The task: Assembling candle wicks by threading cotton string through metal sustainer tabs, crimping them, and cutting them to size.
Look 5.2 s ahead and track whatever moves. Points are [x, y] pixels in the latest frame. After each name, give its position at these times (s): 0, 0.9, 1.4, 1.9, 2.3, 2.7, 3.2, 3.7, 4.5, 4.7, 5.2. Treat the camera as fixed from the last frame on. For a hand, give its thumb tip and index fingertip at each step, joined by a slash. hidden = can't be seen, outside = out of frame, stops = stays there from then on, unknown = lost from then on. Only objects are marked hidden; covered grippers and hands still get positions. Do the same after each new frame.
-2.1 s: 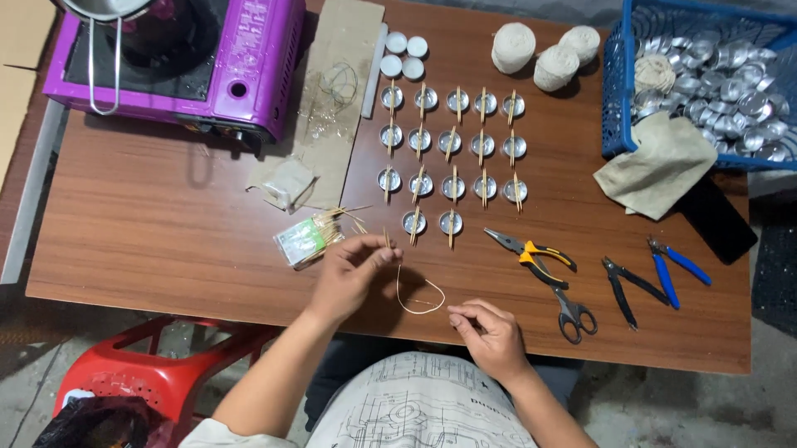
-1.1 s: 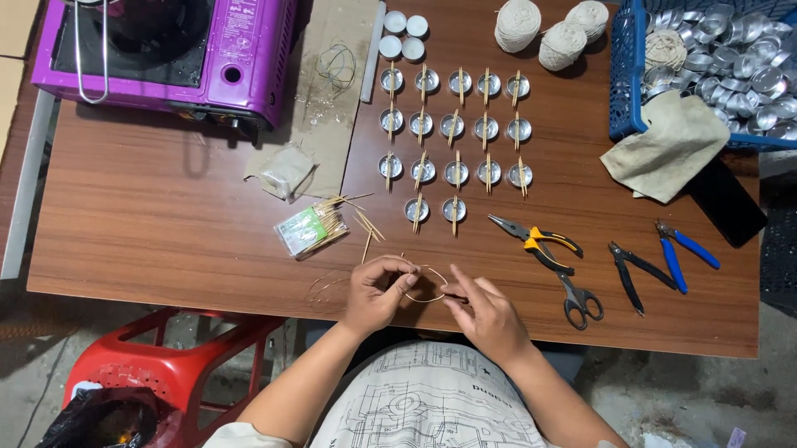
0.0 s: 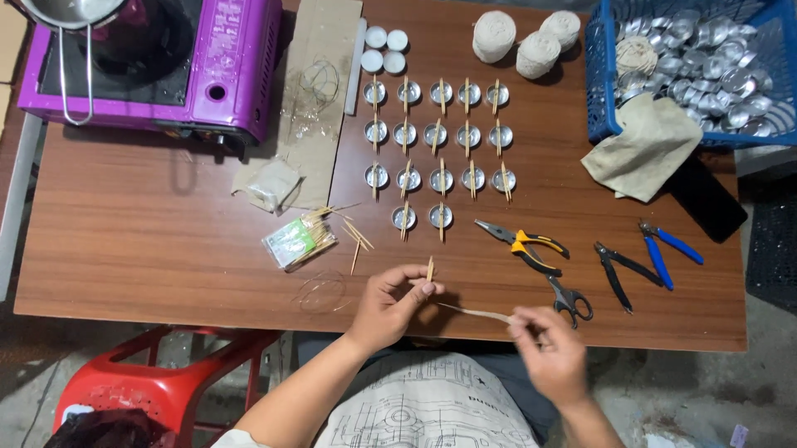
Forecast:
pair of wooden toothpicks: [430, 271] [447, 294] [454, 308] stops
white cotton wick string: [479, 314] [512, 294] [463, 292] [459, 296] [454, 296] [456, 296] [456, 303] [452, 301] [448, 286] [445, 299] [451, 304]
left hand: [431, 287]/[436, 273] [447, 300]/[448, 295] [457, 324]/[461, 316] [459, 326]/[462, 317] [455, 321]/[457, 314] [454, 326]/[458, 323] [452, 321]/[454, 314] [447, 323]/[451, 320] [446, 322]/[448, 320] [448, 324]/[450, 322] [445, 320]/[449, 315]
right hand: [513, 332]/[514, 317] [520, 306]/[518, 299] [474, 292]/[469, 287] [469, 296]/[460, 292] [473, 297]/[466, 291] [466, 302]/[462, 294] [461, 308]/[457, 283] [456, 297]/[441, 306] [455, 312]/[451, 283] [455, 314]/[455, 274] [454, 304]/[449, 316]

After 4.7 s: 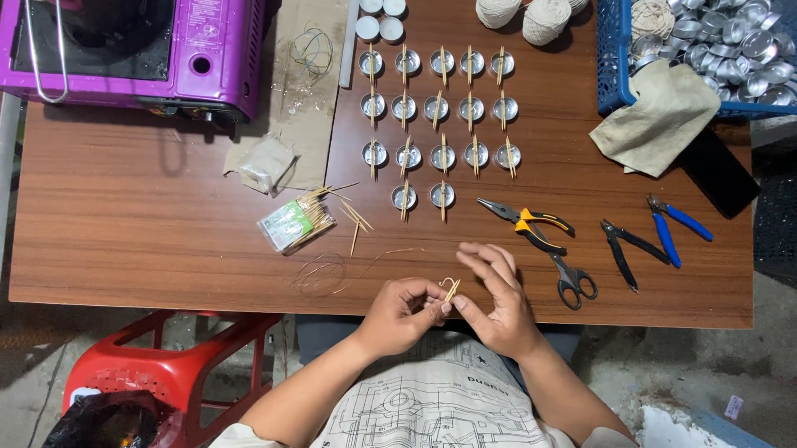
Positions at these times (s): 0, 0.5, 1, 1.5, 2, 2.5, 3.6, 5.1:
pair of wooden toothpicks: [451, 291] [451, 288] [450, 282] [447, 278] [441, 272] [442, 270] [412, 251] [451, 280]
white cotton wick string: [447, 280] [453, 285] [459, 289] [466, 294] [453, 282] [454, 279] [446, 272] [442, 264]
left hand: [450, 306]/[452, 303] [447, 301]/[450, 295] [447, 295]/[447, 290] [443, 289]/[446, 285] [437, 282]/[438, 280] [432, 281]/[438, 276] [412, 262]/[416, 261] [433, 286]/[446, 284]
right hand: [457, 295]/[457, 255] [455, 285]/[450, 297] [457, 290]/[454, 296] [457, 291]/[451, 287] [468, 282]/[463, 281] [467, 283]/[467, 284] [475, 292]/[475, 292] [455, 277]/[452, 277]

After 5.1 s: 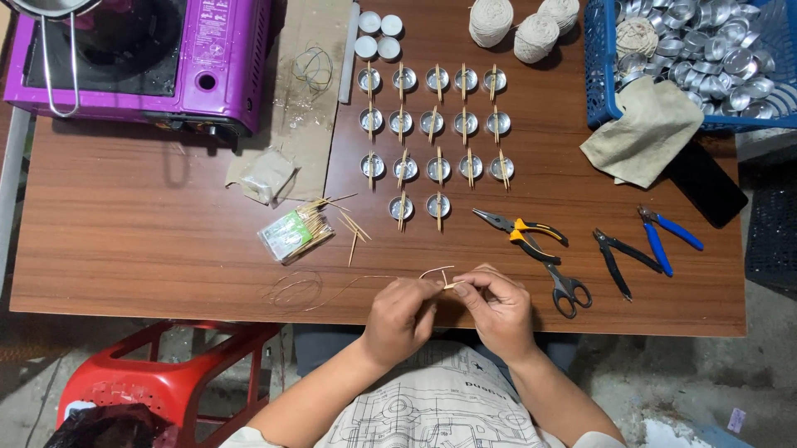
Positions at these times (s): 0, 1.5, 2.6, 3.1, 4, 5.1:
pair of wooden toothpicks: [448, 286] [450, 287] [448, 286] [451, 293] [456, 282] [433, 254]
white cotton wick string: [440, 270] hidden hidden hidden hidden [451, 286]
black-handled scissors: [564, 286] [564, 286] [564, 286] [564, 286] [564, 286] [587, 308]
left hand: [431, 293]/[443, 290] [445, 294]/[447, 293] [440, 293]/[442, 293] [447, 299]/[448, 299] [452, 288]/[455, 286] [428, 265]/[432, 265]
right hand: [453, 283]/[449, 283] [452, 291]/[447, 294] [456, 295]/[448, 269] [451, 290]/[443, 293] [455, 278]/[448, 280] [592, 339]/[599, 301]

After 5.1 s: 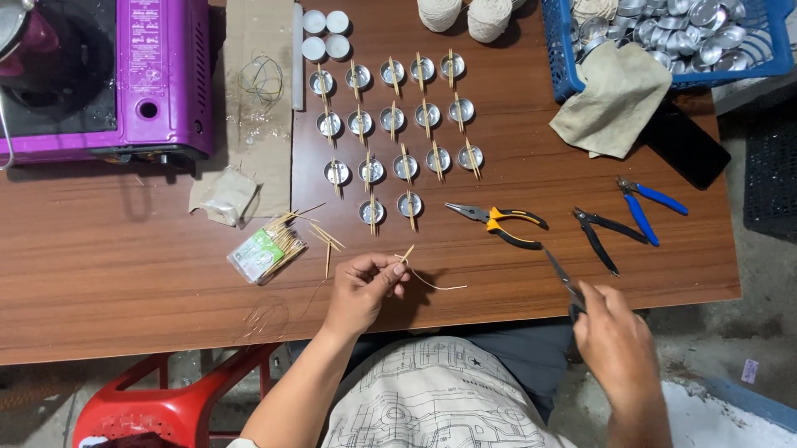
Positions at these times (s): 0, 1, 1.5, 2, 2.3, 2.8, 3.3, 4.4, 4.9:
pair of wooden toothpicks: [405, 256] [408, 262] [407, 261] [401, 263] [407, 266] [446, 295] [425, 300] [354, 266] [374, 274]
white cotton wick string: [431, 285] [446, 290] [446, 291] [325, 284] stops
black-handled scissors: [573, 290] [445, 322] [446, 325] [473, 295] [502, 282] [495, 271] stops
thin binding thread: [268, 319] [268, 319] [268, 319] [268, 319] [268, 319] [268, 319] [268, 319] [244, 325] [272, 311]
left hand: [401, 269]/[406, 268] [403, 275]/[402, 278] [403, 275]/[404, 277] [397, 276]/[398, 274] [406, 276]/[405, 270] [439, 303]/[440, 297] [423, 303]/[424, 300] [351, 278]/[353, 273] [371, 283]/[373, 283]
right hand: [581, 320]/[585, 280] [461, 351]/[433, 341] [449, 347]/[432, 335] [476, 319]/[480, 300] [516, 300]/[508, 291] [454, 317]/[452, 294] [425, 295]/[422, 296] [379, 270]/[371, 269] [392, 280]/[395, 267]

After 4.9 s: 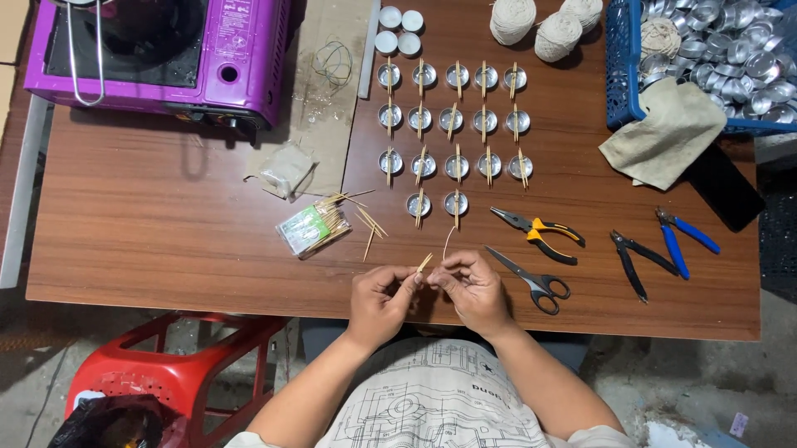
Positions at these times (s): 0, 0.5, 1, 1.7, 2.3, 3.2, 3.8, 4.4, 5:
pair of wooden toothpicks: [422, 265] [422, 271] [424, 284] [426, 283] [428, 283] [429, 298] [425, 280] [432, 286] [434, 300]
thin binding thread: [331, 284] [334, 281] [335, 283] [333, 285] [363, 299] [408, 319] hidden hidden hidden
left hand: [419, 274]/[420, 274] [419, 278]/[423, 274] [419, 285]/[423, 285] [416, 289]/[420, 289] [418, 288]/[423, 287] [419, 284]/[417, 272] [420, 300]/[430, 301] [431, 306]/[425, 293] [415, 301]/[424, 293]
right hand: [438, 274]/[442, 262] [429, 275]/[423, 268] [430, 285]/[417, 280] [430, 284]/[424, 284] [430, 286]/[427, 287] [430, 295]/[427, 297] [433, 278]/[430, 282] [441, 283]/[437, 283] [438, 302]/[438, 304]

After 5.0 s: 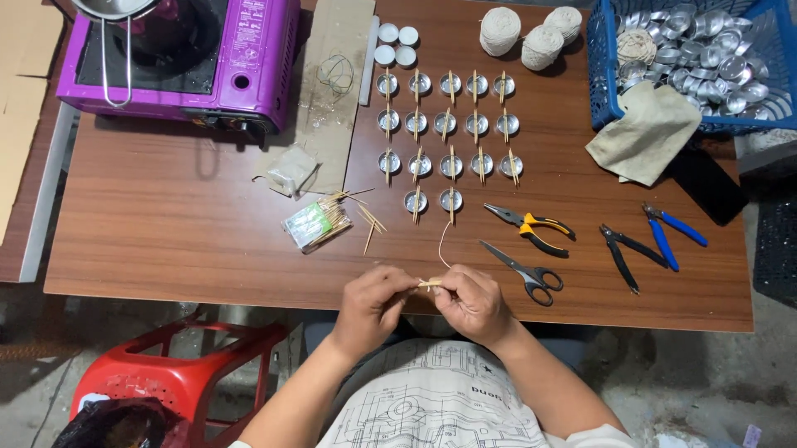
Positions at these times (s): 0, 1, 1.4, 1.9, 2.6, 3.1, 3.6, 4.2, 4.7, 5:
pair of wooden toothpicks: [430, 284] [443, 238] [432, 188] [458, 185] [468, 209] [470, 214] [471, 213] [475, 218] stops
black-handled scissors: [526, 274] [526, 274] [526, 274] [529, 277] [543, 289] [516, 264] [512, 262] [515, 264] [520, 272] [517, 282]
thin binding thread: hidden [441, 303] [446, 264] [464, 271] [452, 271] [439, 270] [436, 268] [434, 270] stops
left hand: [412, 286]/[420, 278] [433, 242]/[439, 237] [438, 197]/[439, 193] [458, 194]/[460, 188] [455, 210]/[465, 205] [469, 213]/[469, 211] [470, 213]/[470, 211] stops
right hand: [433, 284]/[434, 287] [480, 255]/[469, 236] [544, 252]/[544, 241] [544, 298]/[539, 271] [539, 304]/[536, 273] [537, 292]/[512, 271] [531, 288]/[507, 269] [524, 287]/[505, 266] [520, 293]/[507, 272] [523, 314]/[509, 286]

